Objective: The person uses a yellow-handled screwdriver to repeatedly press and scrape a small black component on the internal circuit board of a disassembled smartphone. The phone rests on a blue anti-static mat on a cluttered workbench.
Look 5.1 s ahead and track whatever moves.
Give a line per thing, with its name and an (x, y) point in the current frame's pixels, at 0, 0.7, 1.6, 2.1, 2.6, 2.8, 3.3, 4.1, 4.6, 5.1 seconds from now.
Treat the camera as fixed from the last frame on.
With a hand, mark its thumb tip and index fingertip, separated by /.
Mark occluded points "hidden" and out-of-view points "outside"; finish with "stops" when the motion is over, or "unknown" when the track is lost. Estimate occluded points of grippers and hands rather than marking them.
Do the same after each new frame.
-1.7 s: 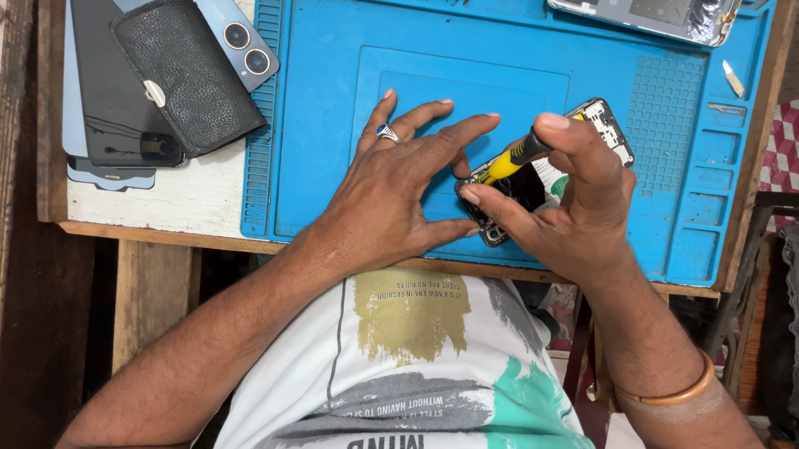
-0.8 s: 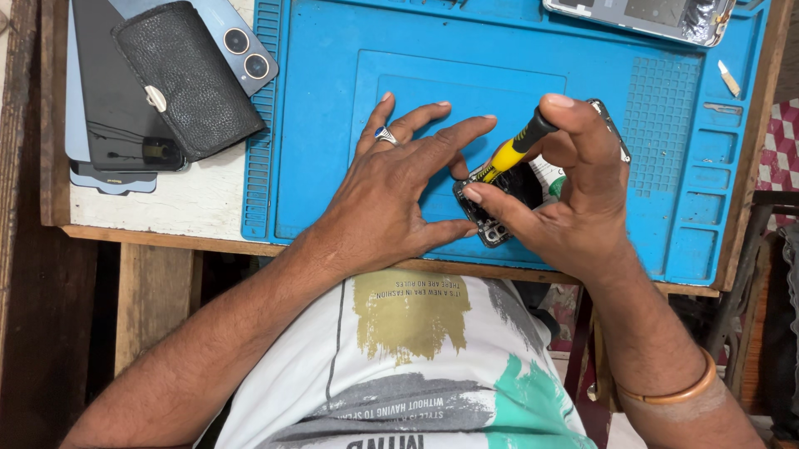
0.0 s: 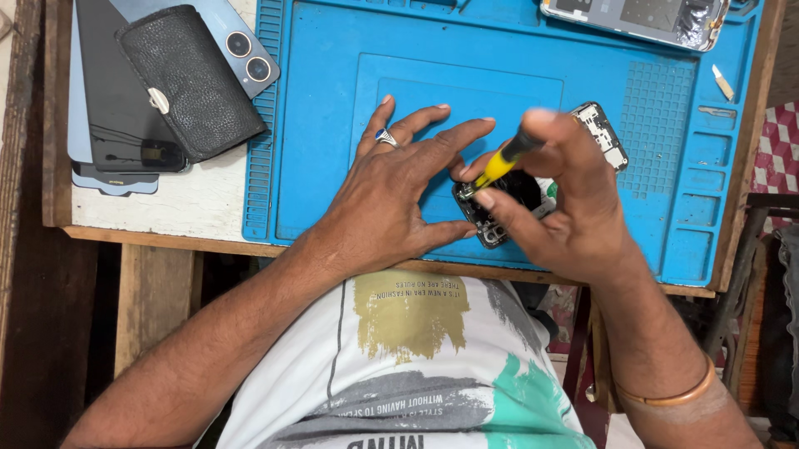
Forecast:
yellow and black screwdriver: (501, 163) (504, 152) (502, 154) (504, 157) (502, 154) (505, 148) (503, 155) (515, 148) (519, 156) (516, 145)
left hand: (477, 239)/(488, 122) (476, 240)/(487, 120) (474, 239)/(489, 121) (475, 238)/(488, 121) (473, 241)/(487, 122) (473, 240)/(486, 121) (473, 238)/(486, 119) (485, 265)/(452, 168) (503, 255)/(456, 160) (485, 249)/(457, 168)
right hand: (481, 191)/(533, 114) (473, 193)/(535, 95) (464, 187)/(534, 96) (478, 187)/(533, 103) (473, 188)/(534, 101) (474, 187)/(541, 95) (483, 193)/(537, 106) (483, 189)/(552, 97) (484, 187)/(563, 114) (478, 178)/(567, 90)

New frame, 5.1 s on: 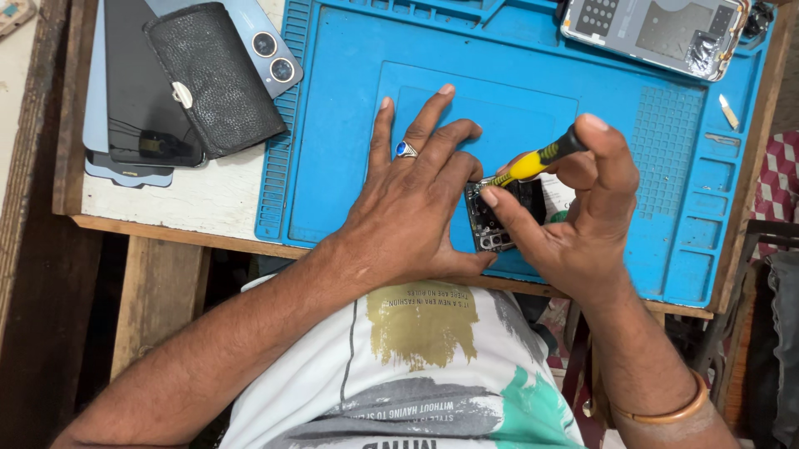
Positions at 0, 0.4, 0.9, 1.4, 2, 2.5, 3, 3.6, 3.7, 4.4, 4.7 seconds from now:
yellow and black screwdriver: (531, 163) (534, 155) (524, 168) (511, 171) (497, 155) (501, 149) (515, 155) (524, 145) (527, 141) (527, 133) (520, 159)
disassembled smartphone with exposed circuit board: (544, 203) (546, 202) (545, 205) (536, 195) (528, 187) (522, 182) (536, 193) (540, 188) (537, 191) (541, 187) (537, 193)
left hand: (491, 263)/(468, 182) (490, 266)/(459, 187) (493, 267)/(458, 191) (482, 253)/(451, 173) (481, 234)/(444, 172) (454, 178)/(444, 161) (476, 251)/(455, 174) stops
right hand: (489, 193)/(586, 115) (494, 191)/(584, 104) (495, 194)/(562, 118) (491, 187)/(557, 150) (464, 178)/(535, 124) (458, 170)/(535, 119) (480, 185)/(549, 128) (483, 179)/(569, 102) (489, 176)/(571, 98) (488, 170)/(571, 84) (500, 185)/(562, 123)

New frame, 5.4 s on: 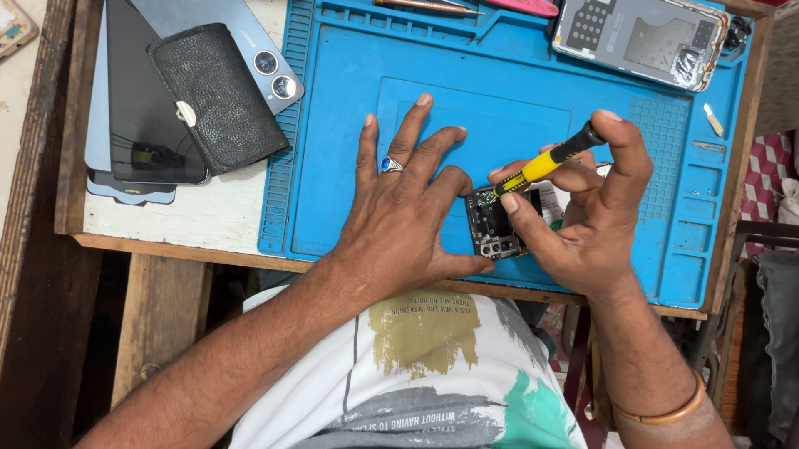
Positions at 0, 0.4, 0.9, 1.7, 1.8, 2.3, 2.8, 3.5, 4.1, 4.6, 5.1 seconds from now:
yellow and black screwdriver: (543, 165) (531, 180) (530, 173) (530, 171) (532, 167) (530, 169) (533, 164) stops
right hand: (508, 195)/(596, 122) (492, 207)/(579, 145) (497, 203)/(575, 132) (484, 207)/(573, 129) (488, 201)/(581, 123) (499, 201)/(575, 130) (492, 197)/(581, 119) (487, 197)/(581, 115) (493, 195)/(576, 112) (492, 194)/(582, 112) (499, 201)/(582, 118)

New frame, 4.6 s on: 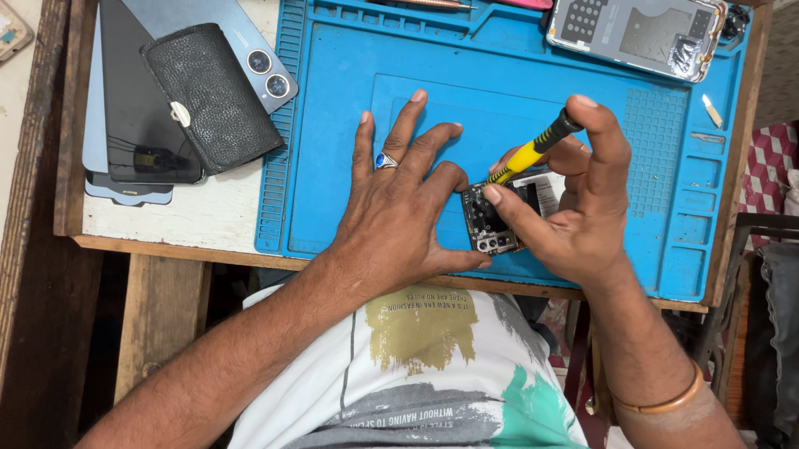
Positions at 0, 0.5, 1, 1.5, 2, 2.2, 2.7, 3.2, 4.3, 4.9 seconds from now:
yellow and black screwdriver: (528, 155) (526, 155) (522, 162) (523, 161) (537, 152) (534, 153) (519, 161) (525, 154) (569, 132) (562, 131)
right hand: (488, 190)/(574, 106) (494, 197)/(573, 112) (481, 201)/(571, 109) (482, 191)/(573, 110) (499, 186)/(595, 102) (493, 189)/(588, 106) (490, 193)/(565, 116) (495, 190)/(575, 111) (526, 168)/(638, 87) (517, 165)/(627, 85)

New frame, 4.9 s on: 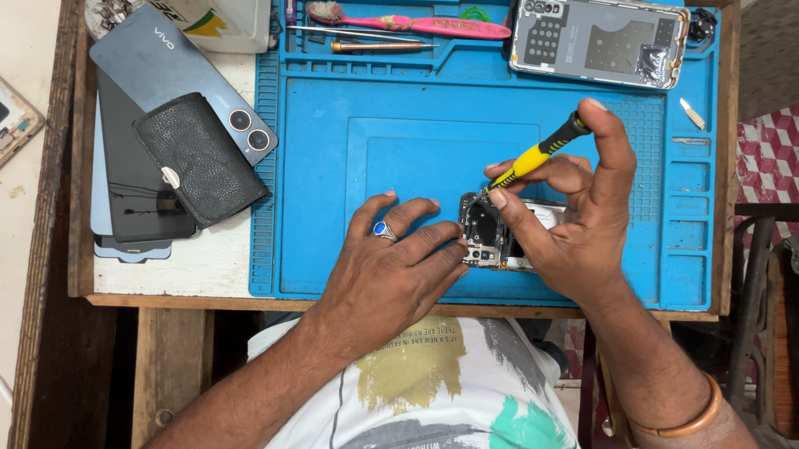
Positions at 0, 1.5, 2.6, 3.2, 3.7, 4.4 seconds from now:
yellow and black screwdriver: (533, 158) (507, 158) (510, 155) (512, 156) (523, 151) (522, 151)
right hand: (497, 193)/(587, 112) (467, 199)/(549, 110) (471, 196)/(548, 104) (480, 189)/(552, 102) (488, 188)/(569, 97) (488, 185)/(569, 100)

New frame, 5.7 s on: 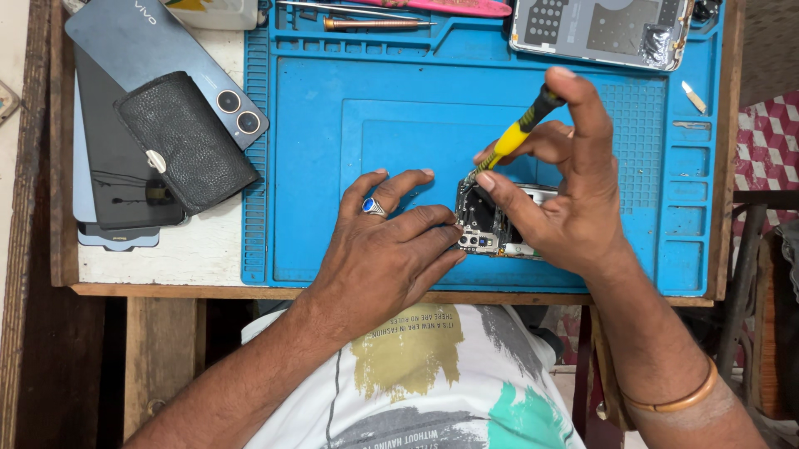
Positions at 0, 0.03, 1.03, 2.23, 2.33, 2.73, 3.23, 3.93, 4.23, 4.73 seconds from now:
left hand: (459, 261)/(452, 241) (459, 261)/(452, 240) (461, 260)/(453, 239) (462, 263)/(453, 224) stops
right hand: (483, 177)/(560, 85) (485, 179)/(559, 87) (483, 175)/(553, 84) (494, 165)/(578, 87) (489, 163)/(573, 84) (491, 165)/(575, 85) (469, 176)/(552, 95) (481, 176)/(550, 95) (484, 173)/(549, 85) (487, 174)/(557, 99)

